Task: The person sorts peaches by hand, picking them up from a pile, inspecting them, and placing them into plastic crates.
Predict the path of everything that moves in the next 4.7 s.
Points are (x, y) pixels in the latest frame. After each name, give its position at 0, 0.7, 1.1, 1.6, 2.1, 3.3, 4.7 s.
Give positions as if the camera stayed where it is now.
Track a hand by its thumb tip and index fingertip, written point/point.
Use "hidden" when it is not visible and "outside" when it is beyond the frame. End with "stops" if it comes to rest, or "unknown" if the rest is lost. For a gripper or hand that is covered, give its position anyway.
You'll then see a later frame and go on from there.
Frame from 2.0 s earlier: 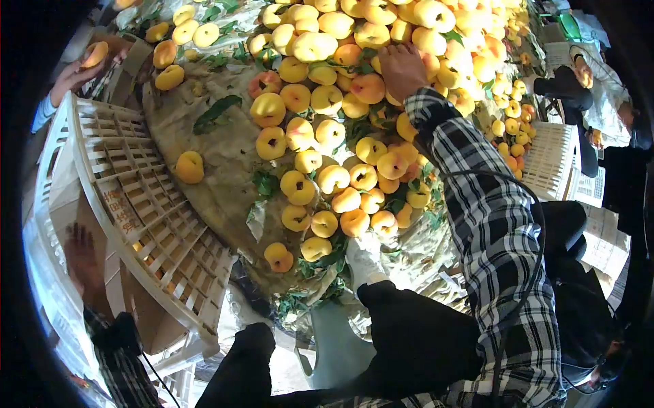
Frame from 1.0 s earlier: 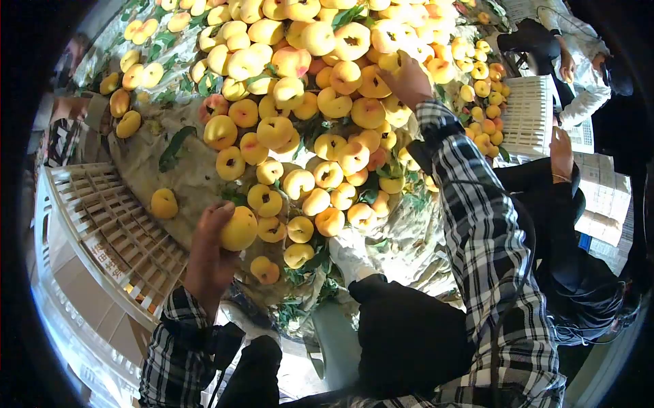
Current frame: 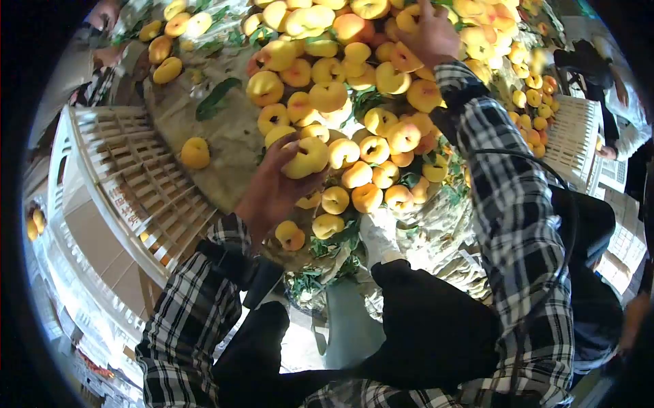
pale yellow peach: (306, 157) (286, 137) (291, 135) hidden hidden outside hidden
large yellow-orange peach: (411, 18) (355, 109) (327, 134) (296, 181) outside outside hidden
left hand: (292, 145)/(304, 139) (273, 135)/(286, 122) (279, 123)/(299, 113) (317, 191)/(298, 133) unknown
right hand: (396, 41)/(420, 9) (387, 88)/(338, 98) (320, 170)/(339, 93) (300, 211)/(284, 145) (306, 367)/(103, 362) outside outside

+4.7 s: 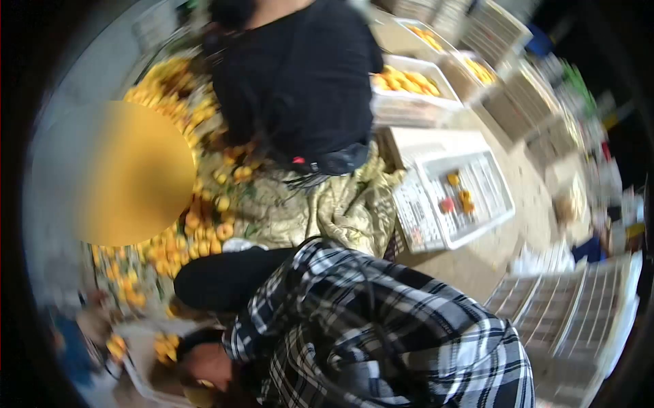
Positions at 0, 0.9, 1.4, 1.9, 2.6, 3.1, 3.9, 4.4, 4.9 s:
pale yellow peach: hidden outside outside (193, 397) (173, 376) (155, 355) (164, 363) hidden hidden
large yellow-orange peach: hidden outside outside outside (149, 335) (158, 386) (158, 369) (175, 362) hidden
yellow peach: hidden hidden (125, 329) (150, 294) (413, 186) hidden hidden hidden hidden
left hand: (205, 333)/(192, 311) outside outside outside/(187, 406) (153, 330)/(157, 323) (160, 400)/(150, 368) (152, 375)/(157, 363) (172, 365)/(174, 363) (139, 347)/(136, 348)
right hand: (222, 372)/(188, 357) (125, 336)/(142, 341) (116, 328)/(121, 330) (144, 296)/(148, 302) (415, 175)/(411, 179) (332, 201)/(330, 199) (190, 245)/(189, 245) (195, 268)/(193, 268) (180, 292)/(175, 293)

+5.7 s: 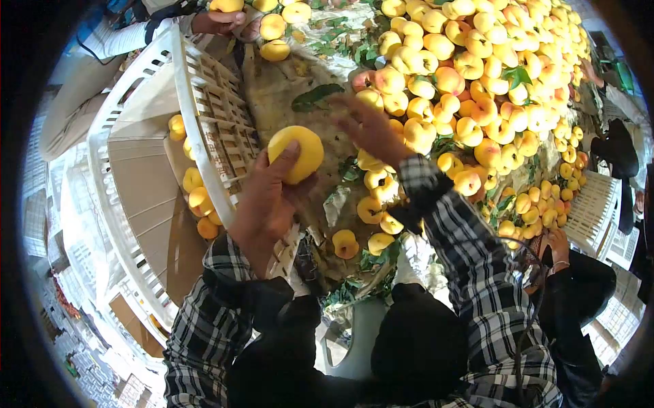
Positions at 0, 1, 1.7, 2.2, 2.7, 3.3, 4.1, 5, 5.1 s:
yellow peach: (295, 154) (284, 141) (125, 208) hidden hidden hidden hidden hidden hidden
yellow peach: hidden (379, 84) (164, 186) hidden hidden hidden hidden hidden hidden
pale yellow peach: hidden hidden (427, 87) (408, 96) (381, 138) (378, 137) hidden hidden hidden
yellow peach: hidden (351, 121) (351, 121) (351, 121) (351, 121) (351, 121) (340, 125) (320, 108) (325, 98)
yellow peach: hidden (350, 148) (350, 148) (350, 148) (350, 148) (350, 148) (350, 148) (348, 124) (348, 115)
left hand: (293, 144)/(294, 140) (277, 132)/(288, 127) (108, 217)/(127, 174) (282, 118)/(299, 112) (311, 112)/(320, 118) (321, 106)/(336, 114) (301, 103)/(315, 104) (312, 90)/(316, 93) (302, 77)/(323, 85)
right hand: (332, 132)/(333, 99) (372, 90)/(382, 71) (419, 92)/(425, 73) (411, 101)/(400, 86) (374, 124)/(381, 109) (390, 93)/(386, 79) (344, 139)/(350, 119) (337, 126)/(341, 114) (346, 112)/(340, 108)

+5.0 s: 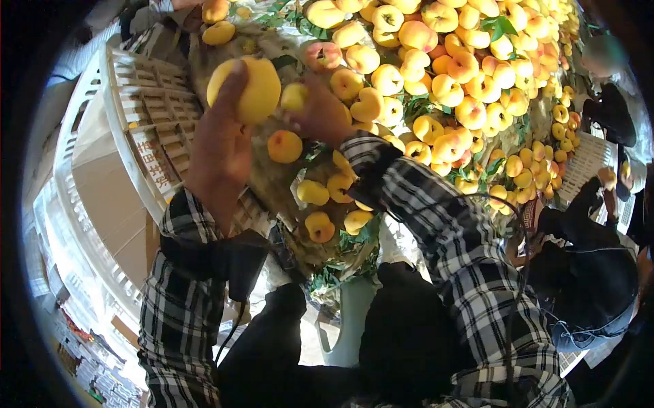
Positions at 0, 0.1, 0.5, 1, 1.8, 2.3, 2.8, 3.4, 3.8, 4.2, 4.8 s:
yellow peach: (248, 89) (250, 76) (88, 158) (148, 350) hidden hidden hidden hidden hidden hidden hidden
yellow peach: (295, 98) (286, 90) (99, 254) hidden hidden hidden hidden hidden hidden hidden hidden
reddish peach: (323, 56) (323, 56) (324, 85) (325, 130) (337, 142) (325, 118) (288, 105) (279, 106) (289, 106) (336, 136) (131, 397)
yellow peach: hidden hidden hidden hidden (384, 82) (372, 99) (316, 121) (306, 119) (316, 122) (357, 160) (155, 383)
blushed yellow peach: hidden hidden hidden hidden hidden hidden (371, 94) (350, 82) (354, 92) stops
yellow peach: hidden hidden hidden hidden (355, 159) (355, 159) (355, 159) (355, 159) (340, 157) (376, 138) (165, 256)
left hand: (231, 71)/(244, 72) (213, 61)/(249, 61) (57, 178)/(97, 105) (113, 314)/(111, 309) (324, 119)/(331, 116) (306, 98)/(320, 94) (261, 87)/(300, 87) (255, 88)/(290, 87) (266, 84)/(301, 84) (301, 96)/(353, 111) (133, 386)/(118, 341)
right hand: (286, 103)/(292, 88) (285, 86)/(283, 82) (305, 66)/(296, 47) (348, 114)/(322, 115) (391, 79)/(382, 57) (373, 113)/(385, 92) (365, 103)/(378, 85) (388, 87)/(371, 88) (348, 170)/(343, 146) (392, 134)/(368, 132) outside/(98, 340)

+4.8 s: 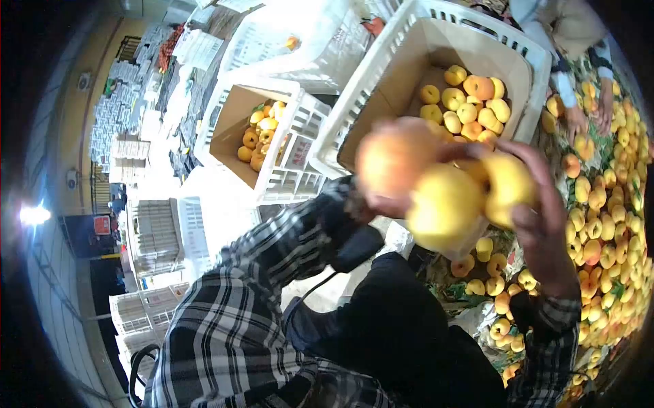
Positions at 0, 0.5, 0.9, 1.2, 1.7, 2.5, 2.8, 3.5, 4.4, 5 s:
reddish peach: (396, 163) (233, 150) hidden hidden hidden hidden hidden hidden hidden hidden
yellow peach: (508, 189) (466, 156) (466, 156) (466, 156) (466, 156) hidden hidden hidden hidden hidden
yellow-orange peach: hidden hidden hidden hidden hidden (544, 269) (544, 270) (543, 254) (568, 234) (569, 240)
yellow peach: hidden hidden hidden hidden hidden (530, 280) (530, 280) (534, 278) (544, 253) (536, 263)
yellow peach: hidden hidden hidden hidden hidden hidden hidden hidden (546, 277) (560, 276)
left hand: (395, 162)/(463, 152) (232, 149)/(233, 144) (341, 209)/(331, 190) (349, 203)/(340, 190) (282, 162)/(278, 146) (550, 259)/(548, 252) (547, 269)/(541, 265) (552, 262)/(548, 255) (571, 219)/(571, 240) (569, 227)/(570, 248)
right hand: (518, 211)/(502, 145) (545, 249)/(548, 238) (513, 291)/(514, 285) (509, 297)/(509, 293) (472, 282)/(471, 272) (527, 288)/(541, 284) (530, 297)/(535, 292) (530, 278)/(545, 275) (555, 274)/(553, 266) (572, 289)/(565, 265)

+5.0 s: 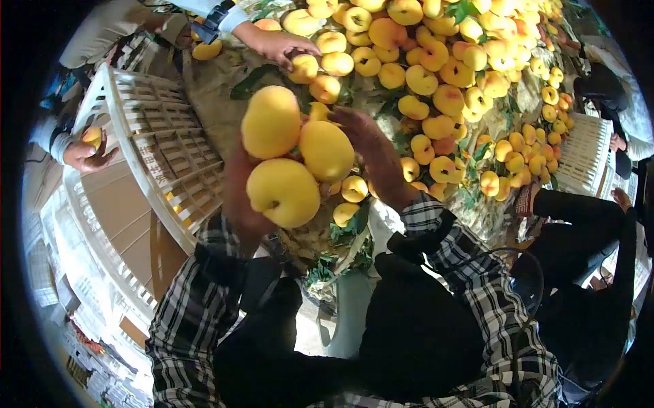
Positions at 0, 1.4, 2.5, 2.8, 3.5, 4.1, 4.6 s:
yellow-orange peach: (271, 121) (160, 379) hidden hidden hidden hidden hidden
yellow peach: (283, 192) (172, 374) hidden hidden hidden hidden hidden
yellow peach: (326, 150) (160, 365) hidden hidden hidden hidden hidden
yellow peach: hidden (390, 152) (182, 399) outside (509, 370) hidden hidden
left hand: (244, 122)/(287, 118) (161, 384)/(155, 372) outside outside/(161, 407) outside/(429, 373) (328, 279)/(321, 233) (386, 183)/(386, 181)
right hand: (371, 122)/(338, 113) (406, 184)/(408, 157) outside/(170, 388) outside (510, 375)/(510, 357) (480, 319)/(482, 306) (442, 162)/(455, 139)

